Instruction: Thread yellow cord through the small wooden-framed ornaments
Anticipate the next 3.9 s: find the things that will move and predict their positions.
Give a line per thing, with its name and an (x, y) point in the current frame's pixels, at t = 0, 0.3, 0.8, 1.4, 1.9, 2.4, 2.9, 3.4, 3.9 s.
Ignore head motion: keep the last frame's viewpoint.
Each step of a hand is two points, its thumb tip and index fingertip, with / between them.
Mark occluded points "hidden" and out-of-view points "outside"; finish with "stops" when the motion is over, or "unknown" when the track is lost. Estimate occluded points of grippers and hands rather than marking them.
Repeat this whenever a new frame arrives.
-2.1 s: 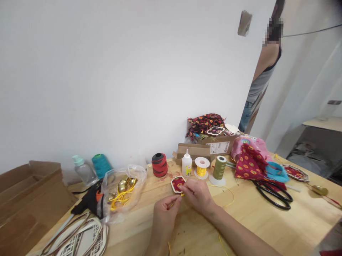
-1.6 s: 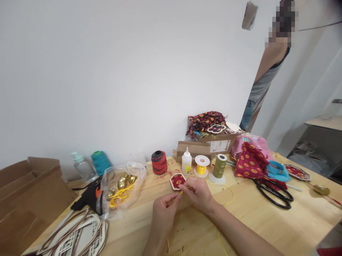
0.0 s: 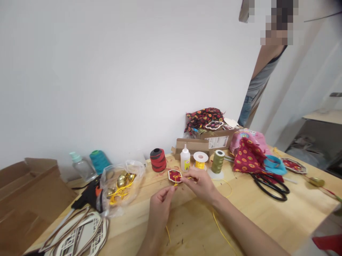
left hand: (175, 187)/(177, 186) (177, 189)/(179, 187) (178, 189)/(178, 188) (179, 189)/(178, 188) (179, 190)/(178, 190) (180, 192)/(181, 194) (177, 190)/(177, 193) (175, 191)/(177, 187) (177, 191)/(180, 187)
right hand: (181, 180)/(180, 181) (177, 184)/(177, 187) (177, 183)/(180, 191) (178, 182)/(180, 190) (177, 181)/(180, 190) (179, 183)/(182, 190) (182, 179)/(185, 189) (180, 192)/(173, 190) (182, 192)/(174, 193)

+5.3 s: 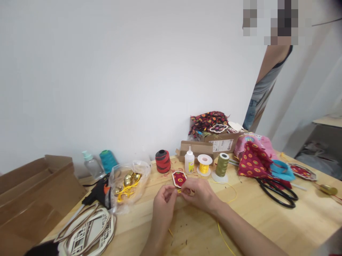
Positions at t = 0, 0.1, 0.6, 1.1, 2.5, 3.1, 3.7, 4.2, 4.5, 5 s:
length of yellow cord: (179, 191) (179, 191) (180, 191) (180, 190) (183, 189) (178, 192) (184, 185) (185, 184) (186, 186) (188, 187)
left hand: (178, 189)/(176, 188) (178, 189)/(174, 186) (178, 190)/(177, 183) (181, 193)/(179, 187) (182, 193)/(182, 189) (181, 191)/(181, 188) (185, 190)/(185, 186) (185, 190)/(185, 186) (183, 190)/(185, 187) (185, 192)/(186, 193)
right hand: (184, 191)/(183, 194) (184, 191)/(183, 193) (184, 189)/(182, 192) (184, 193)/(181, 194) (188, 180)/(192, 192) (182, 196)/(179, 201) (191, 171)/(188, 179) (193, 172)/(190, 178) (194, 170)/(192, 176) (196, 169)/(194, 175)

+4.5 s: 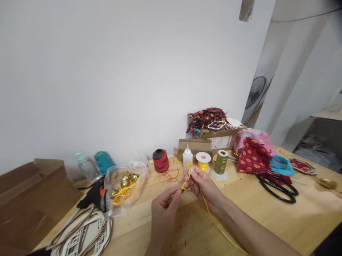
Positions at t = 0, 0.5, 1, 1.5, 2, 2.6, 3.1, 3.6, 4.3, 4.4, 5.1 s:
small wooden-framed red fabric ornament: hidden hidden (187, 192) (187, 193) (187, 194) hidden hidden hidden (175, 191) (173, 189) (169, 186)
length of yellow cord: (184, 186) (185, 187) (185, 189) (185, 189) (186, 191) (180, 188) (179, 191) (180, 191) (181, 190) (181, 191) (175, 195)
left hand: (180, 190)/(183, 187) (182, 192)/(184, 193) (184, 193)/(185, 189) (183, 194)/(185, 188) (188, 197)/(188, 194) (179, 192)/(179, 188) (179, 193)/(179, 188) (178, 193)/(179, 189) (180, 195)/(181, 196) (181, 196)/(181, 198) (178, 195)/(180, 191)
right hand: (191, 169)/(189, 176) (193, 168)/(192, 175) (191, 171)/(190, 177) (191, 170)/(190, 175) (190, 171)/(190, 176) (182, 186)/(180, 183) (182, 187)/(179, 193) (182, 188)/(181, 195) (183, 185)/(185, 193) (182, 186)/(185, 194) (183, 197)/(174, 193)

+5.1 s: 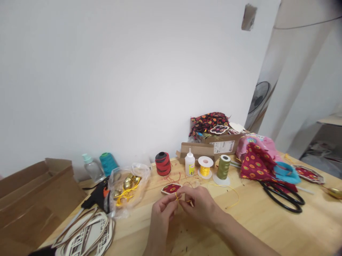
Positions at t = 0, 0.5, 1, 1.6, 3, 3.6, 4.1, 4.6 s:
left hand: (180, 199)/(182, 195) (181, 198)/(185, 197) (178, 196)/(178, 191) (183, 198)/(177, 185) (179, 198)/(177, 191) (179, 198)/(178, 197) (179, 198)/(180, 197) (180, 197)/(180, 200)
right hand: (185, 201)/(176, 197) (185, 198)/(182, 199) (184, 199)/(182, 200) (183, 195)/(180, 199) (180, 207)/(186, 214) (183, 197)/(176, 201) (188, 193)/(180, 198) (192, 193)/(190, 195)

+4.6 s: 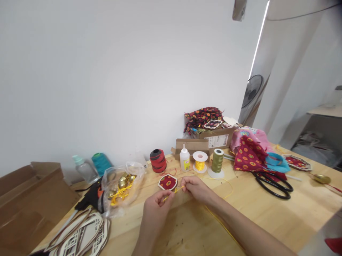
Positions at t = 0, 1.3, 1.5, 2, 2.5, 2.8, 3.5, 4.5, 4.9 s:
left hand: (174, 193)/(174, 195) (175, 193)/(176, 187) (176, 194)/(178, 190) (179, 194)/(178, 191) (178, 193)/(178, 190) (178, 192)/(178, 189) (179, 195)/(178, 194) (178, 194)/(178, 193) (180, 194)/(180, 195)
right hand: (187, 188)/(184, 191) (178, 184)/(175, 188) (177, 186)/(174, 190) (179, 182)/(178, 188) (179, 182)/(177, 187) (179, 181)/(177, 187) (178, 183)/(176, 187) (179, 181)/(177, 186) (178, 183)/(178, 191)

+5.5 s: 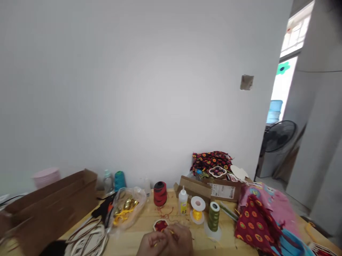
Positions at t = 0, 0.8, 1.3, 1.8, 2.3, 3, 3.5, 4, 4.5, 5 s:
small wooden-framed red fabric ornament: (161, 226) (157, 235) (158, 234) (160, 232) (160, 232) (160, 230) (160, 231) (160, 233) (159, 232) (158, 230)
length of yellow cord: (172, 232) (165, 240) (167, 238) (167, 242) (167, 245) (167, 243) (166, 244) (168, 247) (167, 247) (166, 243)
left hand: (168, 238)/(171, 240) (163, 243)/(166, 240) (167, 244)/(169, 246) (168, 246)/(168, 246) (166, 245)/(169, 246) (167, 244)/(171, 242) (165, 246)/(168, 247) (166, 248)/(168, 251) (166, 248)/(168, 251) (163, 246)/(165, 249)
right hand: (166, 228)/(163, 233) (168, 227)/(167, 233) (171, 228)/(170, 240) unknown

